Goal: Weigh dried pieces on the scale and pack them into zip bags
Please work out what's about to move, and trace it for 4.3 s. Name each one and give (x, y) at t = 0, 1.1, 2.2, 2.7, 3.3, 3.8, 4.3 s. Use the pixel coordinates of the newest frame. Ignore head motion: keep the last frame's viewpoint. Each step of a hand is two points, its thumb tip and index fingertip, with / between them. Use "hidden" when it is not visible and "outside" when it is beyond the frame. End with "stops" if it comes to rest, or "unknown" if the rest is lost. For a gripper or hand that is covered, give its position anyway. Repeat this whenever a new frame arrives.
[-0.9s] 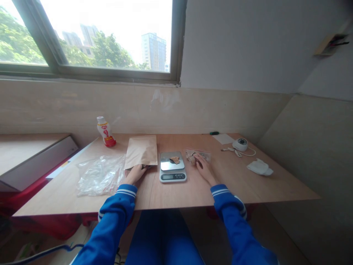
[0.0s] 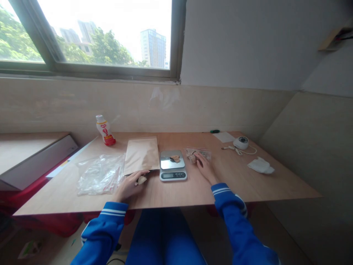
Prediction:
handful of dried brown slices: (141, 180) (165, 153) (169, 158) stops
left hand: (144, 179)/(148, 172) (169, 153)/(166, 148) (145, 169)/(145, 166) unknown

